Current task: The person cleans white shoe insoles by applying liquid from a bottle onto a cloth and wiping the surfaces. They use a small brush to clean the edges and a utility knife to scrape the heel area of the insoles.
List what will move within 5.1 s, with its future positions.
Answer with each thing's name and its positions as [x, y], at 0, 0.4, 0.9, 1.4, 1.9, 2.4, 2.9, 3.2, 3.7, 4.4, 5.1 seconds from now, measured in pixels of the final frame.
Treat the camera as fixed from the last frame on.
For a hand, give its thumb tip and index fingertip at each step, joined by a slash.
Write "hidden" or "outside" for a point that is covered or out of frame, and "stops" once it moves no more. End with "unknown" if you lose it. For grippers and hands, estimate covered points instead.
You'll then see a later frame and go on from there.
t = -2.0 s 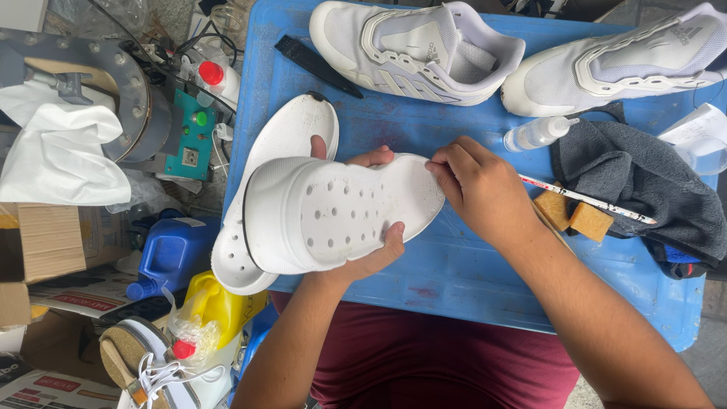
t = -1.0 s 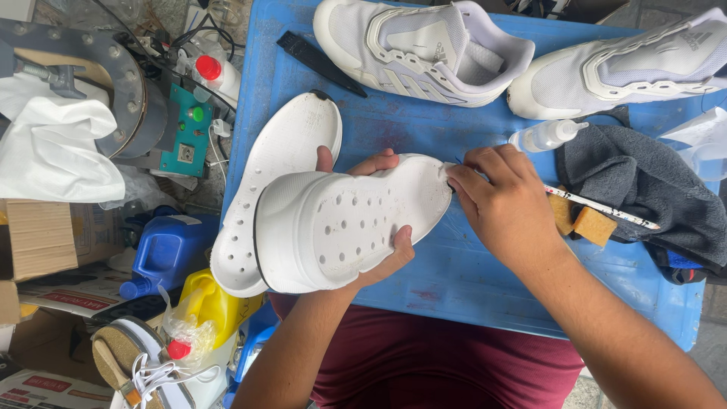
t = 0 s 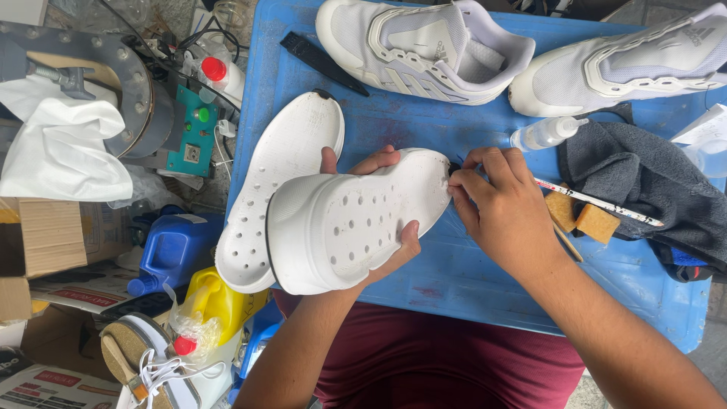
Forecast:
white perforated shoe sole: [359, 223] [350, 217] [337, 138] [335, 113] [379, 131] [376, 128] [368, 127] stops
small white cloth wad: [448, 184] [465, 194] [488, 209] [494, 225] stops
thin wooden-handled brush: [566, 240] [566, 240] [566, 240] [566, 240] [566, 240] [546, 196] [547, 216] [546, 199] [544, 203] [542, 199] [542, 189]
left hand: [424, 220]/[385, 154] [422, 220]/[385, 153] [380, 196]/[370, 126] [378, 175]/[371, 72] [402, 191]/[405, 111] [394, 182]/[404, 118] [386, 181]/[394, 112] [391, 183]/[393, 105] [389, 181]/[395, 110] [387, 182]/[391, 116] [387, 180]/[393, 116]
right hand: [454, 191]/[455, 183] [442, 163]/[446, 156] [492, 205]/[491, 190] [541, 234]/[549, 216] [544, 210]/[548, 195] [525, 203]/[534, 191] [494, 211]/[497, 199] [488, 207]/[493, 196] [484, 207]/[494, 201] [480, 205]/[493, 196] [479, 196]/[497, 188]

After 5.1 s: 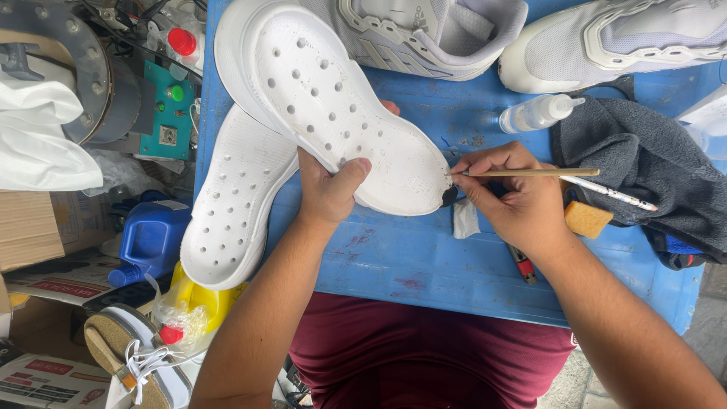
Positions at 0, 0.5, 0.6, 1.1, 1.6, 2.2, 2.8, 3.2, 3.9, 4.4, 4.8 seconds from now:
white perforated shoe sole: [332, 114] [331, 113] [331, 112] [331, 120] [325, 127] [327, 128] [313, 125] [294, 129] [277, 127] [289, 130] [295, 129]
small white cloth wad: [465, 218] [465, 218] [465, 218] [465, 218] [465, 218] [465, 218] [465, 218] [465, 218] [575, 136] [543, 153] [539, 154]
thin wooden-handled brush: [525, 173] [525, 168] [524, 170] [533, 170] [526, 165] [518, 152] [547, 127] [502, 158] [500, 164] stops
left hand: [359, 168]/[363, 97] [357, 165]/[355, 95] [357, 164]/[356, 97] [364, 173]/[350, 105] [373, 172]/[333, 105] [373, 170]/[337, 110] [369, 167]/[337, 108] [358, 165]/[310, 97] [348, 160]/[297, 94] [363, 165]/[307, 96] [367, 166]/[312, 96]
right hand: [460, 180]/[479, 172] [460, 177]/[478, 167] [459, 177]/[477, 168] [466, 183]/[485, 165] [465, 182]/[484, 168] [463, 178]/[487, 155] [498, 187]/[532, 142] [514, 214]/[532, 173] [564, 156]/[576, 155] [531, 175]/[536, 153] [535, 178]/[540, 160]

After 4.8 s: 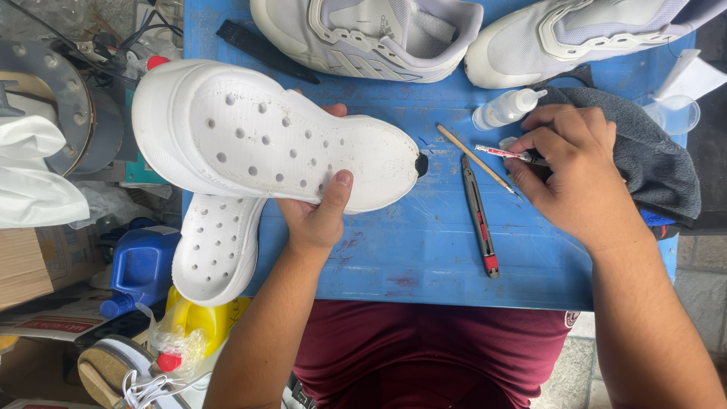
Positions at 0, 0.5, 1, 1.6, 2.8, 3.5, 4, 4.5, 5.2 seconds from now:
white perforated shoe sole: [276, 141] [284, 138] [291, 148] [288, 141] [294, 150] [290, 193] stops
grey and red utility knife: [479, 217] [479, 217] [463, 209] [502, 179] [478, 185] [474, 177] stops
left hand: [348, 171]/[289, 108] [350, 172]/[298, 115] [352, 183]/[304, 114] [349, 178]/[304, 114] [350, 184]/[297, 119] [368, 206]/[323, 154] [368, 208]/[321, 154] stops
right hand: [511, 170]/[513, 152] [508, 155]/[509, 143] [463, 220]/[451, 189] [469, 170]/[451, 163] [435, 180]/[438, 171] [433, 173]/[437, 158] stops

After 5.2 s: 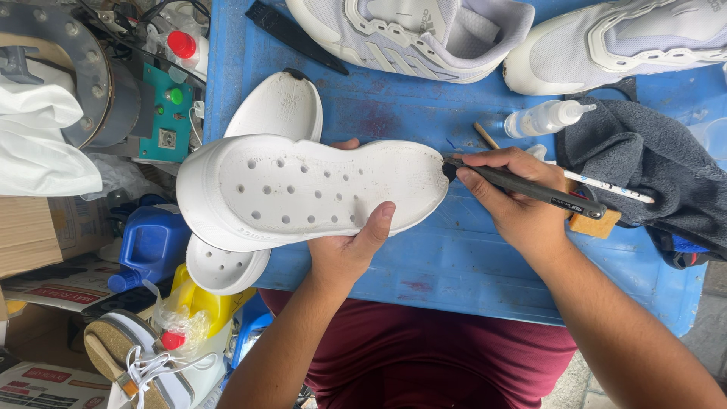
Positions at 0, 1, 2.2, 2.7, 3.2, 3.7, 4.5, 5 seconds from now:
white perforated shoe sole: [315, 190] [313, 190] [315, 190] [315, 191] [318, 206] [327, 221] [316, 194] [322, 120]
left hand: [390, 207]/[346, 152] [390, 207]/[342, 152] [395, 207]/[346, 153] [395, 208]/[347, 154] [398, 218]/[329, 159] [410, 237]/[323, 176] [383, 216]/[328, 155] [363, 173]/[364, 109]
right hand: [462, 175]/[468, 161] [461, 176]/[468, 162] [462, 173]/[465, 160] [461, 174]/[466, 162] [461, 173]/[467, 162] [457, 170]/[464, 161] [462, 176]/[472, 159] [462, 194]/[466, 180]

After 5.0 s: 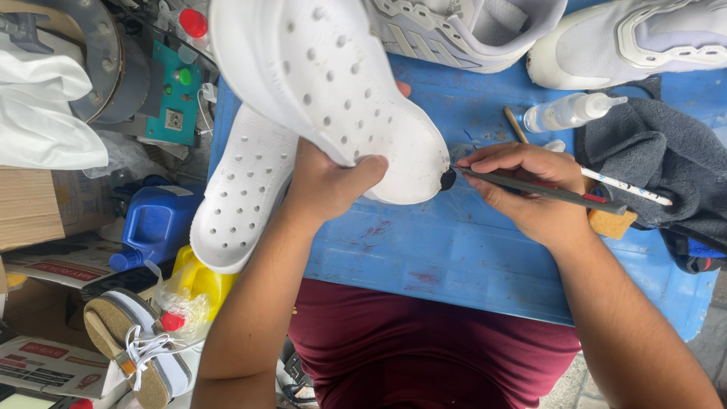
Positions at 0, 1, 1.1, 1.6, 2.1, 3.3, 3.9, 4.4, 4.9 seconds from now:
white perforated shoe sole: [338, 102] [323, 132] [327, 171] [382, 231] [389, 245] [390, 232] [388, 231] [384, 233] [351, 205]
grey and red utility knife: [538, 190] [544, 194] [542, 195] [544, 194] [556, 191] [538, 208] [511, 213] [506, 209] [491, 216]
left hand: [375, 160]/[381, 93] [390, 166]/[360, 119] [387, 200]/[355, 150] [448, 319]/[467, 296] [468, 172]/[452, 170] [413, 165]/[416, 151] [415, 158]/[418, 149] [369, 224]/[362, 196] [326, 231]/[305, 198]
right hand: [475, 185]/[480, 171] [474, 185]/[484, 171] [482, 174]/[493, 162] [489, 171]/[498, 156] [508, 162]/[516, 146] [486, 169]/[491, 159] [474, 187]/[478, 169] [484, 189]/[477, 180] [505, 216]/[477, 200]

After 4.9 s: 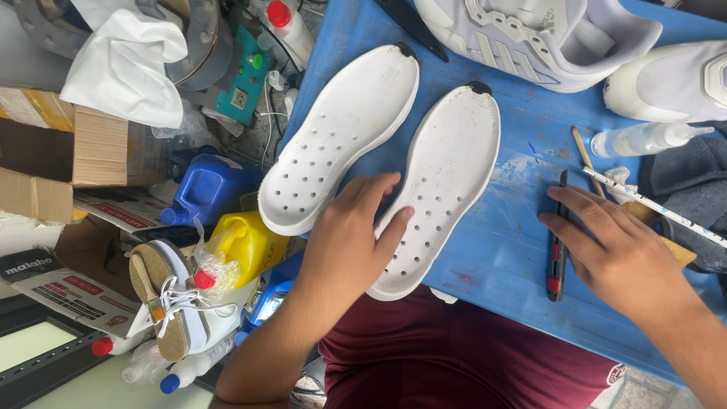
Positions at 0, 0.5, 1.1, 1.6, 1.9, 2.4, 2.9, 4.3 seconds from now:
white perforated shoe sole: [440, 191] [435, 196] [392, 221] [390, 210] [398, 207] [410, 212] [405, 211] [574, 175]
grey and red utility knife: [558, 236] [567, 244] [567, 244] [578, 231] [567, 233] [511, 174] [507, 180] [572, 248]
left hand: [407, 212]/[394, 178] [332, 229]/[310, 201] [374, 302]/[300, 204] [462, 241]/[422, 136] [468, 269]/[414, 114] [487, 266]/[427, 112] [483, 265]/[419, 116] [410, 218]/[408, 165]
right hand: [572, 239]/[547, 218] [558, 251]/[551, 227] [497, 181]/[497, 145] [559, 221]/[579, 200] [560, 247]/[560, 210] [532, 199]/[529, 172] [523, 201]/[518, 178] [633, 190]/[679, 166]

